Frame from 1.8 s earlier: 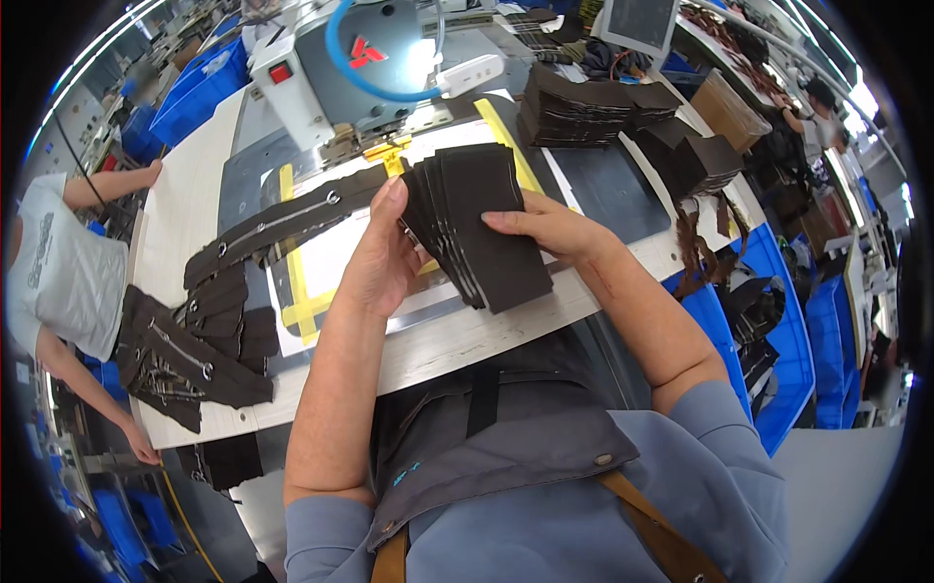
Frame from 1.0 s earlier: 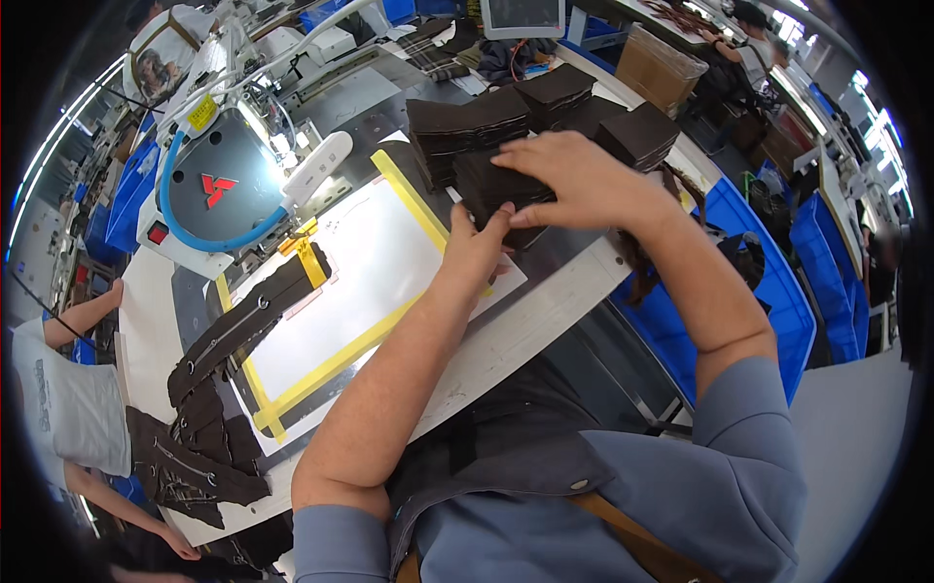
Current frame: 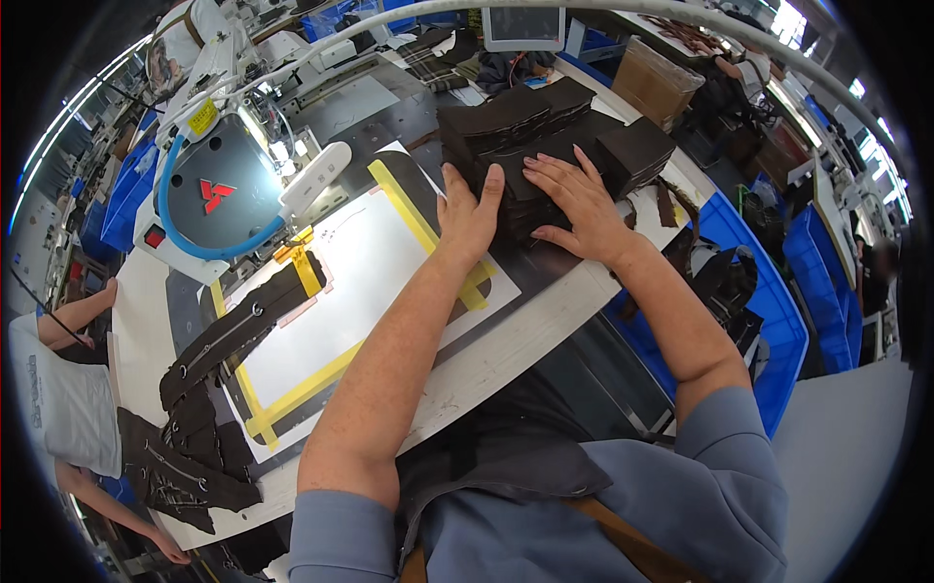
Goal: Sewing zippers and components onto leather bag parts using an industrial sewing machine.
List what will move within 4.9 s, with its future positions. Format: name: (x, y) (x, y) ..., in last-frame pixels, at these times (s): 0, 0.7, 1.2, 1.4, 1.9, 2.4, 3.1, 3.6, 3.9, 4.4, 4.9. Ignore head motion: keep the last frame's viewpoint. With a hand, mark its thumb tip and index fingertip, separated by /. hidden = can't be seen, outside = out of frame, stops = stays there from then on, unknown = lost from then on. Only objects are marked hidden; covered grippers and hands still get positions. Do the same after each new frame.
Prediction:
single dark rectangular fabric piece: hidden hidden hidden (519, 178) (384, 334) (434, 315) (458, 296) (361, 229) stops
left hand: (496, 166)/(445, 168) (348, 384)/(342, 363) (354, 411)/(348, 387) (356, 412)/(347, 390) (357, 350)/(375, 330) (374, 346)/(356, 325) (311, 280)/(311, 278) (303, 305)/(296, 282) (318, 299)/(304, 269) (317, 302)/(310, 260) (327, 311)/(321, 273)
right hand: (533, 237)/(526, 176) (518, 194)/(524, 180) (516, 195)/(520, 180) (522, 196)/(521, 183) (398, 379)/(383, 364) (405, 360)/(350, 340) (444, 325)/(418, 307) (340, 258)/(320, 247) (344, 261)/(324, 253) (341, 266)/(325, 256) (343, 265)/(325, 260)

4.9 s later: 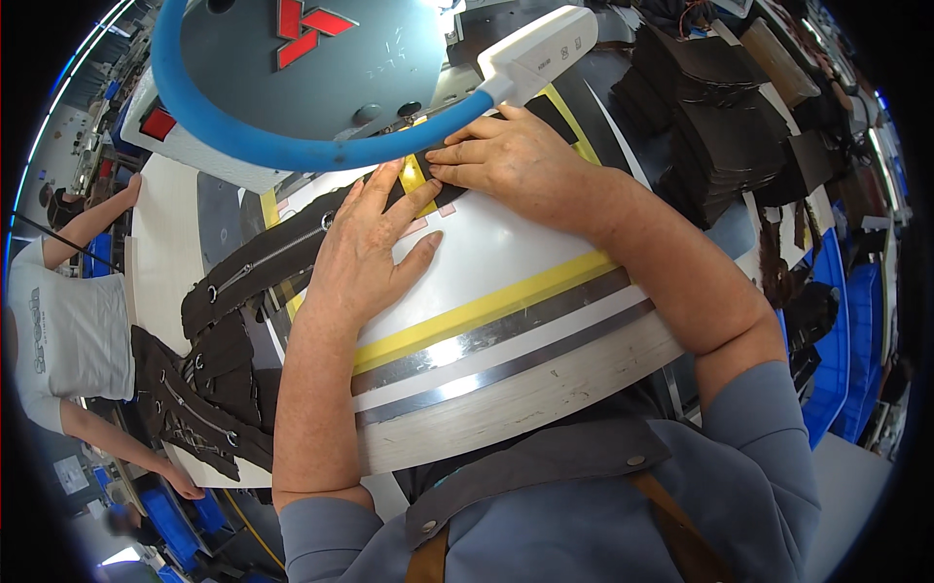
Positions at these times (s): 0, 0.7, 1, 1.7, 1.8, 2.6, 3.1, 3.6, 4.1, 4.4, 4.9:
long dark zipper panel: (289, 246) (285, 249) (283, 251) (285, 249) (284, 247) (266, 215) (254, 219) (291, 228) (258, 272) (142, 375) (304, 325)
single dark rectangular fabric piece: (504, 146) (499, 145) (501, 144) (508, 136) (504, 131) (482, 93) (485, 103) (486, 142) (427, 187) (60, 210) (166, 348)
left hand: (429, 237)/(427, 184) (436, 242)/(431, 193) (438, 243)/(435, 197) (444, 237)/(439, 189) (441, 234)/(438, 185) (409, 201)/(386, 146) (352, 180)/(329, 153) (336, 225)/(305, 181) (276, 303)/(261, 228) unknown
right hand: (466, 180)/(438, 168) (470, 180)/(438, 167) (470, 180)/(440, 168) (469, 171)/(440, 163) (467, 170)/(438, 163) (434, 127)/(425, 117) (451, 126)/(425, 120) (482, 175)/(452, 153) (473, 258)/(456, 230) (411, 457)/(339, 363) (412, 320)/(417, 332)

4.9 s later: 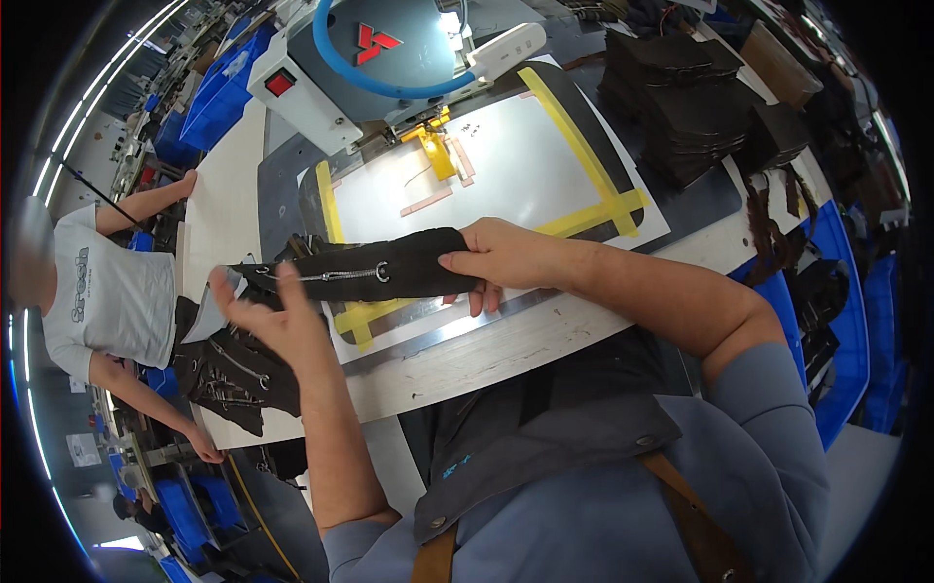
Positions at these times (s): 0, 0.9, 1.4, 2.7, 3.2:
long dark zipper panel: (347, 273) (339, 265) (320, 230) (335, 213) (331, 215)
left hand: (279, 261)/(227, 266) (430, 222)/(411, 236) (405, 172)/(383, 184) (415, 194)/(416, 177) (411, 191)/(413, 183)
right hand: (437, 263)/(442, 283) (467, 140)/(469, 138) (481, 187)/(467, 170) (471, 176)/(464, 169) (479, 174)/(468, 165)

